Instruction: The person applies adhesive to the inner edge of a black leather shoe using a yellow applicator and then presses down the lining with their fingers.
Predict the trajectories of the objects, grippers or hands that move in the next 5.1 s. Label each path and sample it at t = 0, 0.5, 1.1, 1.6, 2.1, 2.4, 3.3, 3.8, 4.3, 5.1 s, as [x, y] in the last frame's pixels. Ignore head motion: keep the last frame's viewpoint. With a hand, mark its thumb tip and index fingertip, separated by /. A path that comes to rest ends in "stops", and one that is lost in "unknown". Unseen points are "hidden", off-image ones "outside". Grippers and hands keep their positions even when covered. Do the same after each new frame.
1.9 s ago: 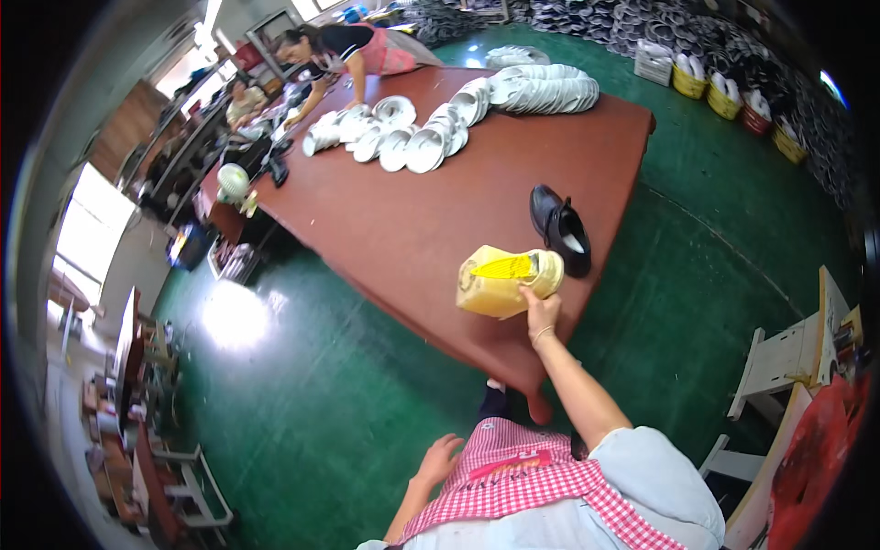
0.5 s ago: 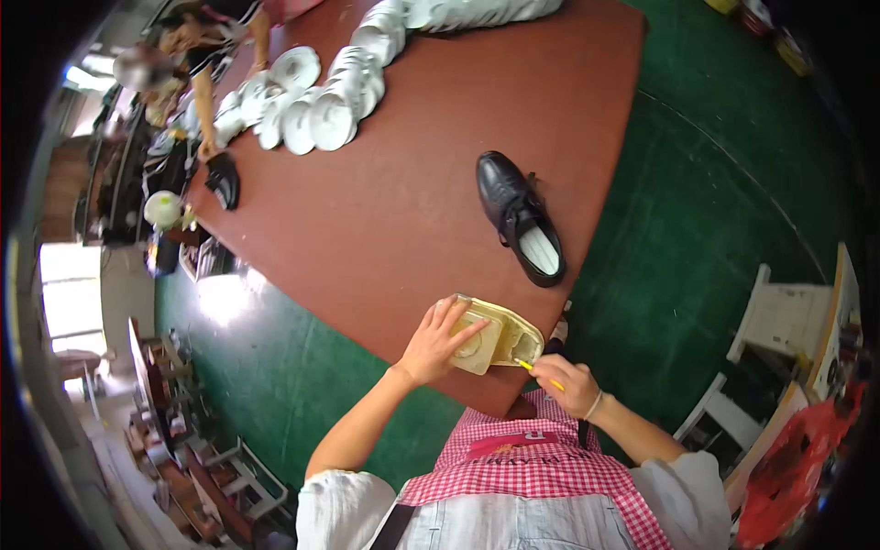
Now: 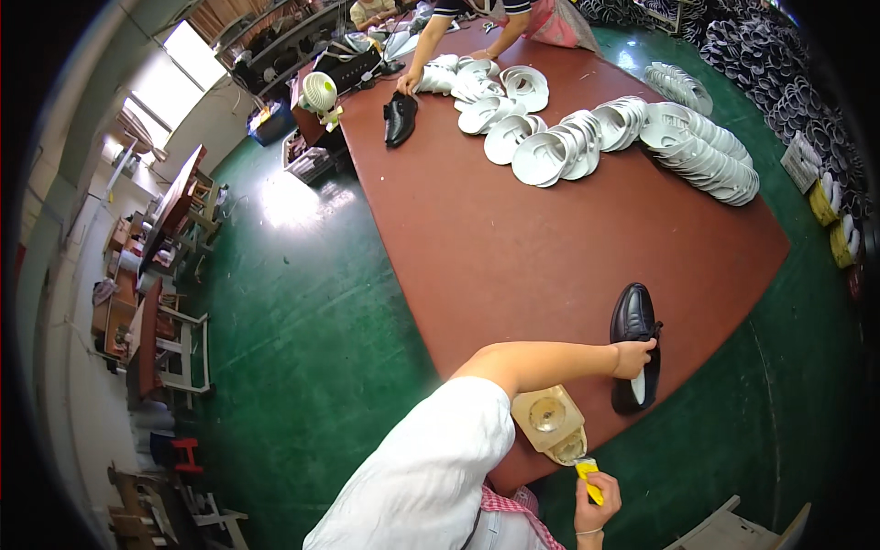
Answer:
yellow glue applicator brush: [588, 477] [601, 483] [644, 448] [622, 367] [697, 376] [666, 330] [532, 320] [520, 330] [513, 330] [563, 510]
black leather shoe with laces: [634, 344] [559, 338] [555, 335] [587, 312] stops
black leather shoe without laces: [399, 118] [399, 118] [399, 118] [399, 118] [389, 126] [408, 129] [422, 146] [434, 156] [437, 166] [449, 183]
left hand: [624, 374]/[624, 368] [579, 330]/[577, 318] [584, 327]/[583, 323] [438, 241]/[434, 228] [430, 168]/[426, 162] [444, 192]/[446, 176] [418, 198]/[430, 184] [435, 213]/[434, 191] [434, 217]/[436, 192] [426, 204]/[428, 198]
right hand: [579, 483]/[588, 482] [604, 480]/[608, 478] [638, 431]/[641, 422] [623, 378]/[625, 367] [681, 390]/[691, 376] [648, 327]/[657, 323] [516, 305]/[525, 303] [503, 314]/[513, 314] [496, 316]/[507, 316] [567, 500]/[576, 502]

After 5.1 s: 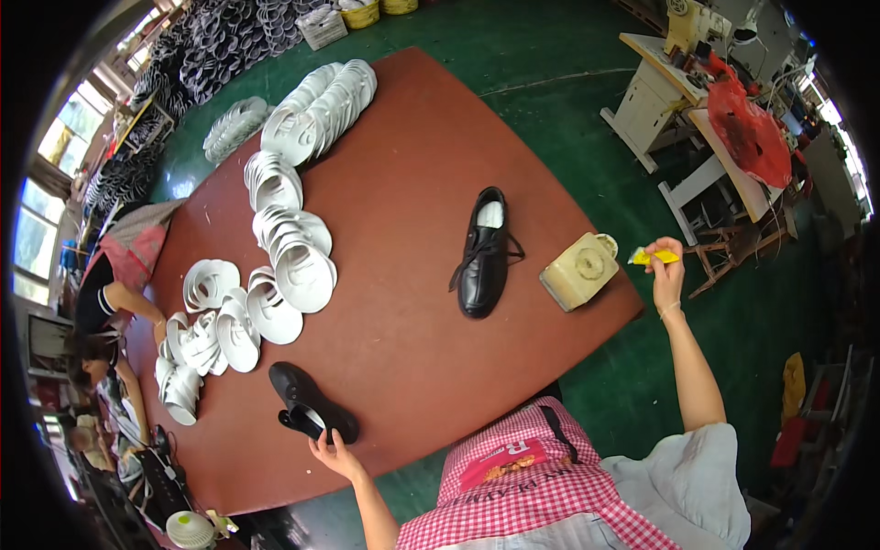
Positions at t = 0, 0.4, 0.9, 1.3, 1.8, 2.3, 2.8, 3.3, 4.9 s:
yellowish plastic glue pot: [580, 271] [580, 271] [580, 271] [568, 275] [572, 252] [573, 297] [575, 276] stops
yellow glue applicator brush: [655, 256] [619, 225] [614, 220] [618, 216] [579, 240] [576, 306] [577, 268] stops
black leather shoe without laces: [312, 403] [337, 398] [337, 398] [334, 393] [348, 380] [350, 366] [348, 368] [341, 388] [345, 387]
left hand: [333, 433]/[326, 431] [386, 441]/[355, 436] [431, 445]/[401, 434] [399, 431]/[368, 418] [405, 400]/[381, 381] [410, 383]/[405, 373] [400, 391]/[394, 373] [381, 424]/[353, 416] [372, 414]/[338, 417]
right hand: [648, 253]/[649, 245] [609, 237]/[600, 232] [603, 228]/[594, 206] [600, 276]/[562, 261] [575, 295]/[540, 287] [580, 315]/[562, 309] [600, 217]/[583, 222] [584, 206]/[574, 210] [653, 267]/[649, 273]

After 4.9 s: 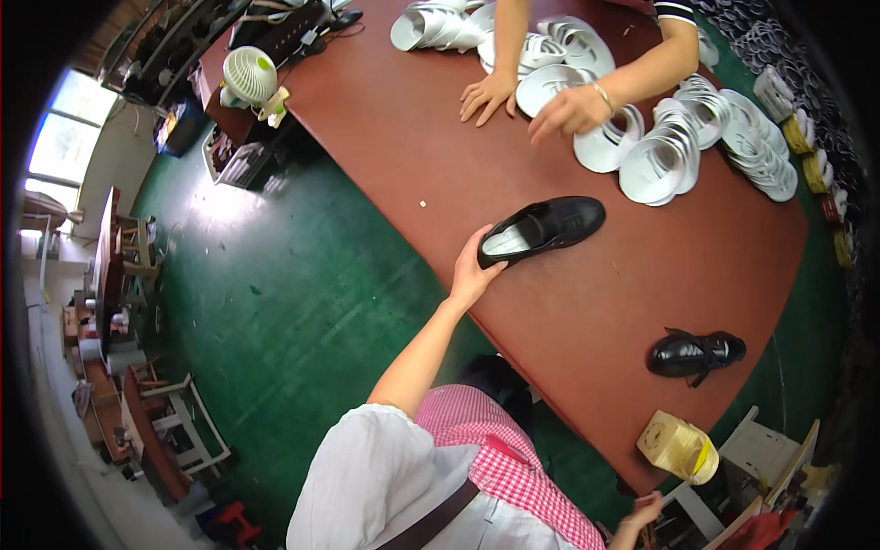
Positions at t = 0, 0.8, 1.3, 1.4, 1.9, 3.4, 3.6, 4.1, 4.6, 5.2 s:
black leather shoe without laces: [542, 231] [564, 191] [564, 191] [564, 191] [564, 191] [576, 197] [589, 208] [577, 196] stops
left hand: [515, 264]/[500, 225] [488, 259]/[493, 251] [487, 266]/[492, 257] [487, 266]/[492, 257] [484, 259]/[489, 253] [551, 173]/[555, 159] [550, 182]/[554, 165] [549, 178]/[551, 164] [550, 170]/[548, 164] [550, 169]/[547, 164]
right hand: [656, 501]/[650, 499] [623, 303]/[620, 299] [625, 305]/[621, 303] [624, 306]/[620, 305] [619, 303]/[617, 299] [625, 180]/[625, 181] [611, 188]/[610, 189] [591, 177]/[585, 167] [563, 161]/[561, 162] [562, 162]/[560, 159]

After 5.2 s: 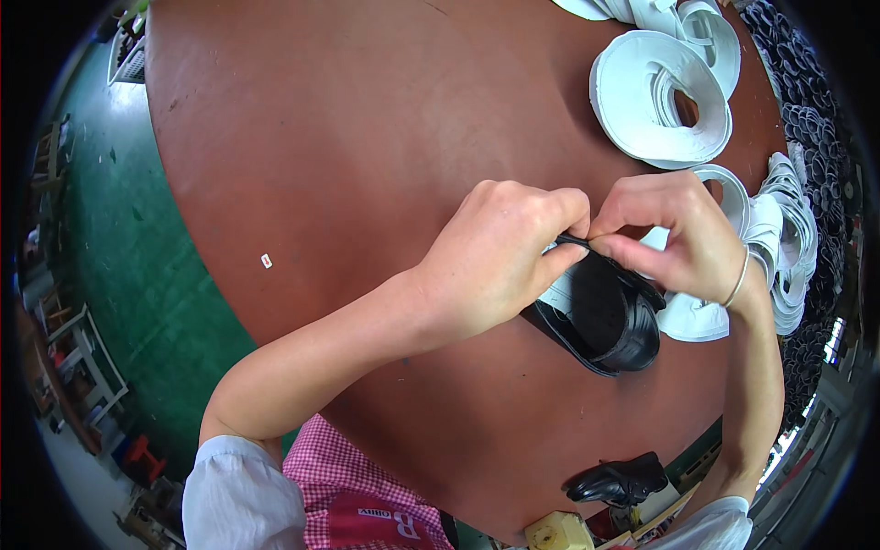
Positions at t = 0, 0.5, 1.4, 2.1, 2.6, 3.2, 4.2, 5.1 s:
black leather shoe without laces: [595, 311] [591, 308] [590, 308] [583, 319] [576, 320] [572, 320] [580, 318] [579, 314]
left hand: [570, 246]/[567, 232] [570, 248]/[566, 234] [566, 251]/[565, 239] [563, 244]/[566, 238] [552, 251]/[561, 247] [555, 252]/[565, 244] [559, 256]/[569, 244] [556, 249]/[567, 236]
right hand: [603, 252]/[599, 238] [604, 248]/[596, 241] [602, 255]/[599, 244] [600, 269]/[599, 251] [592, 272]/[597, 258] [586, 269]/[600, 262] [592, 264]/[611, 261] [599, 262]/[616, 262]

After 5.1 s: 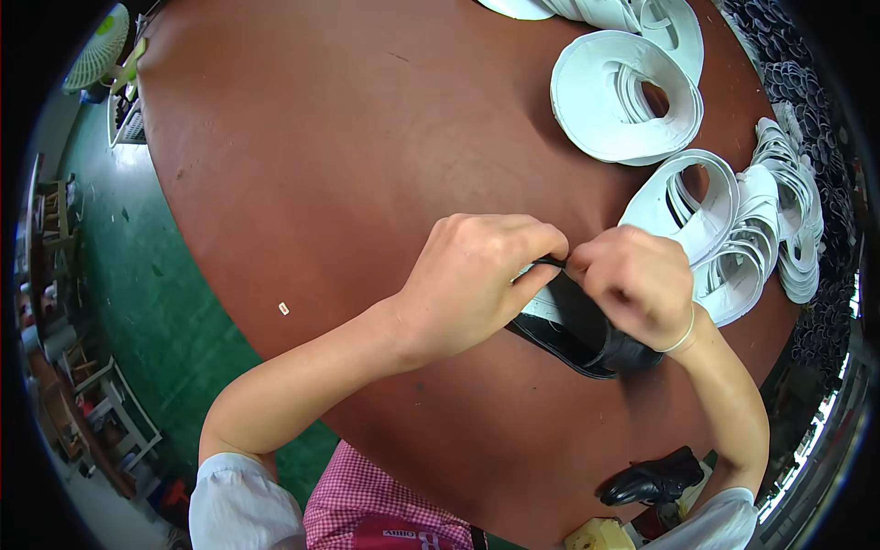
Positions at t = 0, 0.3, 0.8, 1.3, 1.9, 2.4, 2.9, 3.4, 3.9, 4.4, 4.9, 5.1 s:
black leather shoe without laces: [577, 323] [570, 319] [577, 309] [573, 310] [562, 323] [560, 335] [572, 369] [567, 368] [575, 384] [582, 367] stops
left hand: [542, 265]/[550, 252] [534, 271]/[542, 254] [527, 259]/[538, 233] [499, 265]/[516, 249] [488, 341]/[498, 343] [484, 373]/[492, 369] [490, 411]/[524, 410] [517, 448]/[536, 442] [523, 439]/[538, 439] [525, 446]/[536, 443] stops
right hand: [585, 271]/[598, 269] [573, 266]/[586, 257] [673, 235]/[669, 214] [524, 358]/[541, 349] [491, 375]/[509, 352] [488, 388]/[499, 381] [454, 447]/[488, 426] [520, 464]/[536, 467] [532, 452]/[546, 457] stops

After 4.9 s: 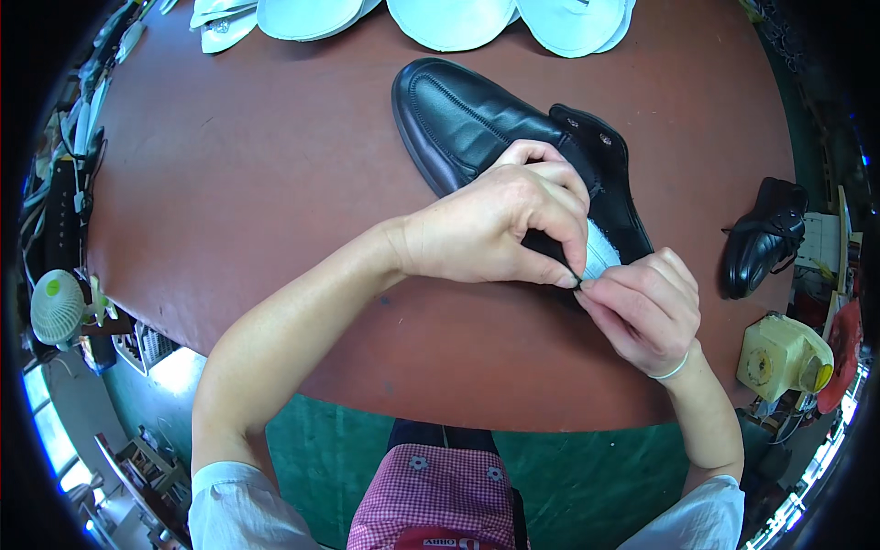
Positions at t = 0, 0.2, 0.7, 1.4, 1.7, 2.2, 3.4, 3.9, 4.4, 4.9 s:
black leather shoe without laces: [520, 158] [521, 161] [521, 161] [517, 161] [523, 161] [515, 169] [523, 181] [485, 199] [488, 199] [479, 196]
left hand: [561, 293]/[567, 278] [559, 295]/[567, 279] [559, 293]/[567, 277] [561, 290]/[565, 273] [557, 278]/[569, 257] [524, 292]/[548, 274] [465, 290]/[520, 247] [419, 283]/[426, 278] [471, 314]/[471, 290] [433, 275]/[448, 259]
right hand: [580, 296]/[592, 285] [579, 295]/[593, 284] [580, 295]/[595, 283] [579, 286]/[593, 279] [582, 287]/[600, 276] [596, 298]/[595, 274] [593, 327]/[617, 262] [534, 281]/[525, 274] [528, 279]/[527, 266] [455, 308]/[470, 281]

